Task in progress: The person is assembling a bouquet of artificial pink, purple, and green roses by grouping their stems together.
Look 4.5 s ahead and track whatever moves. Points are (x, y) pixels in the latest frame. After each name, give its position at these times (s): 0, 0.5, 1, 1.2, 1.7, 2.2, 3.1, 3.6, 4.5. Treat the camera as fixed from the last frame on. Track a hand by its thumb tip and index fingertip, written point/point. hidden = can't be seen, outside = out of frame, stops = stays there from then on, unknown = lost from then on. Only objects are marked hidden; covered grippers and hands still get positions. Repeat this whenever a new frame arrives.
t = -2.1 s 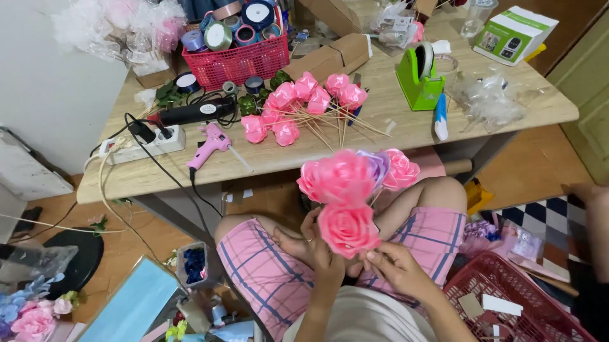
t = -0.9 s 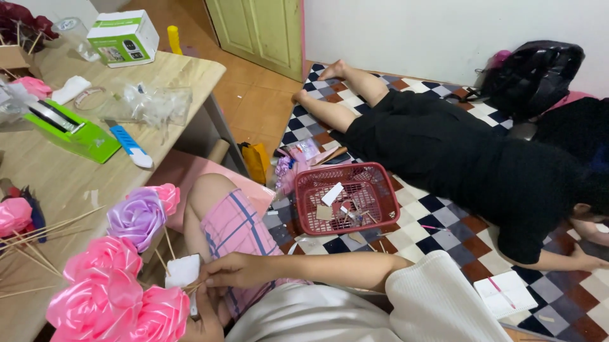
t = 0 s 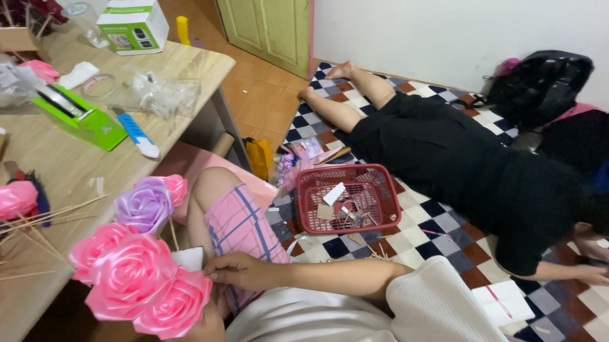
rose bouquet on a cardboard-wrapped foam block: (173, 245) (158, 264) (109, 309) (99, 319) (93, 335) (99, 332) (108, 322) (106, 323) (99, 335)
pink ribbon rose on a stick: (176, 302) (190, 297) (201, 186) (175, 180) (146, 211) (117, 233) (107, 249) (111, 254) (100, 279)
pink ribbon rose on a stick: (128, 282) (147, 269) outside outside outside outside outside outside outside
right hand: (211, 277)/(202, 283) (213, 297)/(210, 303) (185, 257)/(181, 260) (164, 268)/(155, 263) (146, 293)/(142, 292) (132, 303)/(134, 310) (139, 302)/(133, 312) (144, 305)/(138, 312) (134, 319)/(133, 314)

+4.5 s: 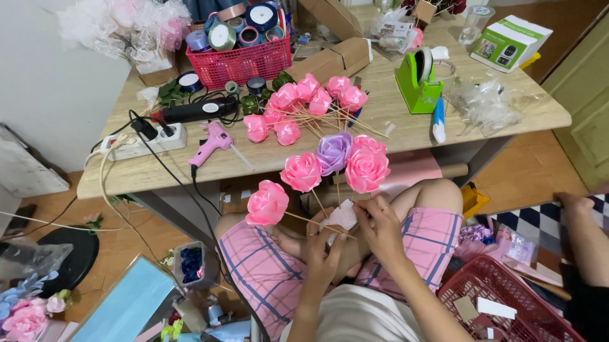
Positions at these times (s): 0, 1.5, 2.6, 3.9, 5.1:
pink ribbon rose on a stick: (366, 170) (385, 172) (385, 172) (389, 172) (391, 172)
pink ribbon rose on a stick: (266, 203) (247, 180) (260, 182) (273, 186) (285, 194)
left hand: (343, 235)/(345, 232) (312, 220)/(320, 224) (315, 222)/(322, 225) (327, 224)/(329, 226) (327, 224)/(333, 215)
right hand: (356, 209)/(356, 206) (365, 211)/(364, 208) (366, 210)/(364, 207) (369, 210)/(368, 210) (369, 211)/(368, 211)

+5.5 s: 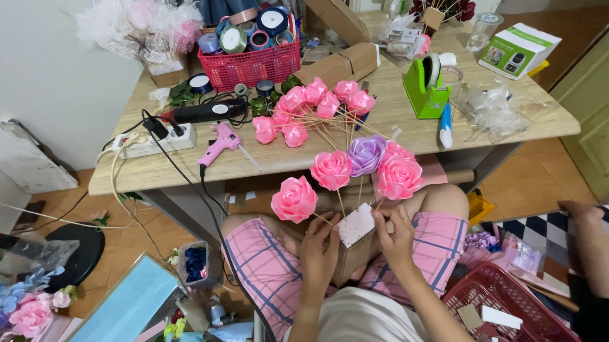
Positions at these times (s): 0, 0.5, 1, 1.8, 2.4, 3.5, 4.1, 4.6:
rose bouquet on a cardboard-wrapped foam block: (357, 203) (355, 203) (354, 203) (352, 203) (302, 201) (338, 203) (339, 213) (316, 194)
pink ribbon rose on a stick: (399, 177) (398, 177) (398, 177) (398, 177) (326, 173) (386, 193) (392, 207) (350, 172)
pink ribbon rose on a stick: (294, 199) (292, 203) (290, 205) (290, 204) (230, 228) (270, 201) (271, 215) (243, 195)
left hand: (334, 227)/(339, 217) (331, 225)/(334, 221) (320, 228)/(327, 229) (355, 242)/(335, 221) (316, 233)/(295, 221) (330, 227)/(325, 217) (332, 236)/(326, 223) (309, 222)/(307, 212)
right hand: (376, 215)/(375, 214) (376, 214)/(375, 214) (375, 214)/(374, 214) (375, 214)/(374, 213) (343, 218)/(337, 208) (346, 222)/(350, 218) (348, 230)/(350, 212) (344, 221)/(348, 197)

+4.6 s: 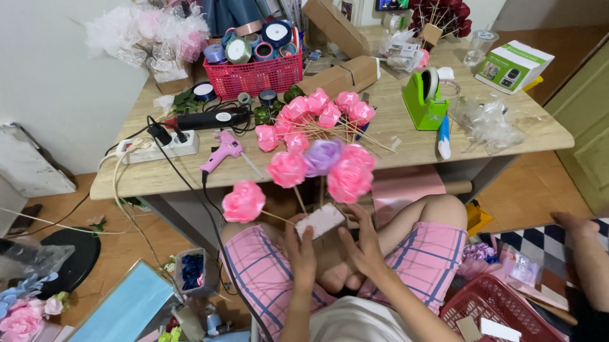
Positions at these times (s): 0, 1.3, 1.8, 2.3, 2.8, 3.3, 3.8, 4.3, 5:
rose bouquet on a cardboard-wrapped foam block: (316, 201) (269, 213) (273, 212) (277, 209) (273, 208) (268, 209) (273, 209) (315, 195) (286, 193)
pink ribbon rose on a stick: (349, 181) (256, 185) (268, 183) (272, 176) (268, 175) (257, 179) (265, 176) (327, 165) (277, 161)
pink ribbon rose on a stick: (244, 201) (190, 234) (195, 232) (198, 227) (196, 229) (192, 235) (196, 232) (245, 193) (213, 205)
dark green ribbon rose on a stick: (294, 93) (294, 93) (294, 93) (294, 93) (294, 93) (293, 94) (293, 66) (393, 80) (382, 113)
left hand: (308, 229)/(306, 219) (269, 234)/(265, 225) (271, 234)/(270, 227) (274, 231)/(272, 223) (273, 228)/(268, 221) (271, 230)/(266, 223) (273, 227)/(267, 221) (313, 215)/(306, 206) (283, 211)/(279, 206)
right hand: (343, 229)/(347, 205) (324, 133)/(324, 134) (343, 132)/(339, 125) (325, 137)/(341, 131) (295, 138)/(302, 137) (288, 150)/(281, 154) (305, 143)/(297, 140) (349, 169)/(344, 163) (342, 196)/(336, 192)

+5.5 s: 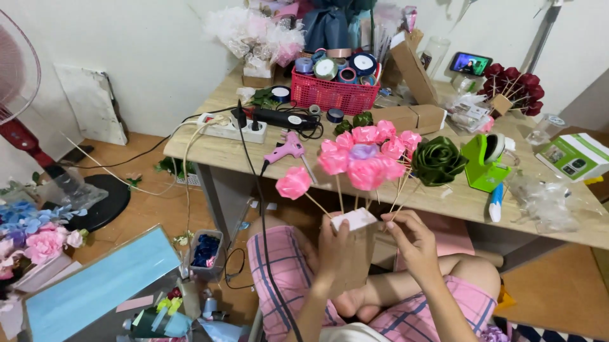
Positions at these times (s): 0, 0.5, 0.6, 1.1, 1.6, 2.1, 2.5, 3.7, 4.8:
rose bouquet on a cardboard-wrapped foam block: (350, 204) (386, 224) (385, 225) (383, 228) (387, 228) (387, 227) (385, 226) stops
pink ribbon rose on a stick: (367, 173) (433, 213) (433, 215) (428, 217) (429, 218) (428, 216) (425, 212) (420, 208) (418, 207)
pink ribbon rose on a stick: (293, 182) (336, 197) (336, 198) (331, 200) (331, 201) (331, 200) (328, 197) (323, 196) (322, 195)
dark green ribbon rose on a stick: (438, 161) (396, 186) (392, 188) (387, 181) (391, 187) (378, 191) (374, 194) (359, 200) (360, 203)
left hand: (348, 221)/(343, 215) (385, 244)/(374, 231) (383, 247)/(372, 232) (379, 249)/(371, 230) (364, 239)/(371, 231) (362, 238)/(371, 235) (360, 236)/(368, 233) (359, 235)/(367, 230) (356, 235)/(364, 234)
right hand: (389, 221)/(383, 216) (382, 239)/(377, 228) (378, 235)/(374, 229) (374, 233)/(370, 228) (374, 236)/(369, 231) (372, 237)/(368, 234) (370, 235)/(367, 234) (364, 235)/(364, 234) (365, 235)/(364, 232)

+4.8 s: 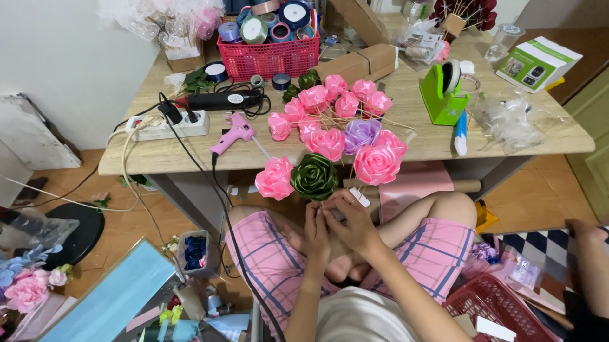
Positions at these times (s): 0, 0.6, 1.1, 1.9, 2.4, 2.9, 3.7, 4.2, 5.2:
rose bouquet on a cardboard-wrapped foam block: (344, 190) (344, 190) (346, 191) (346, 192) (341, 192) (292, 192) (287, 196) (280, 197) (293, 183)
pink ribbon rose on a stick: (376, 164) (377, 164) (380, 166) (382, 165) (376, 165) (277, 163) (273, 164) (265, 168) (282, 144)
pink ribbon rose on a stick: (274, 178) (272, 177) (275, 179) (277, 179) (270, 181) (209, 200) (205, 204) (199, 209) (220, 188)
dark green ribbon rose on a stick: (314, 177) (300, 185) (310, 185) (310, 186) (301, 188) (229, 200) (225, 203) (221, 208) (244, 178)
left hand: (319, 210)/(327, 206) (322, 214)/(326, 201) (324, 216)/(319, 198) (324, 215)/(320, 198) (318, 216)/(317, 201) (282, 211)/(281, 211) (277, 213)/(276, 211) (272, 216)/(272, 214) (285, 201)/(284, 198)
right hand: (324, 209)/(323, 207) (322, 211)/(324, 209) (325, 212)/(324, 209) (325, 212)/(324, 210) (319, 213)/(322, 212) (361, 201)/(347, 208) (338, 135)/(337, 133) (341, 152)/(345, 145) (356, 136)/(357, 139)

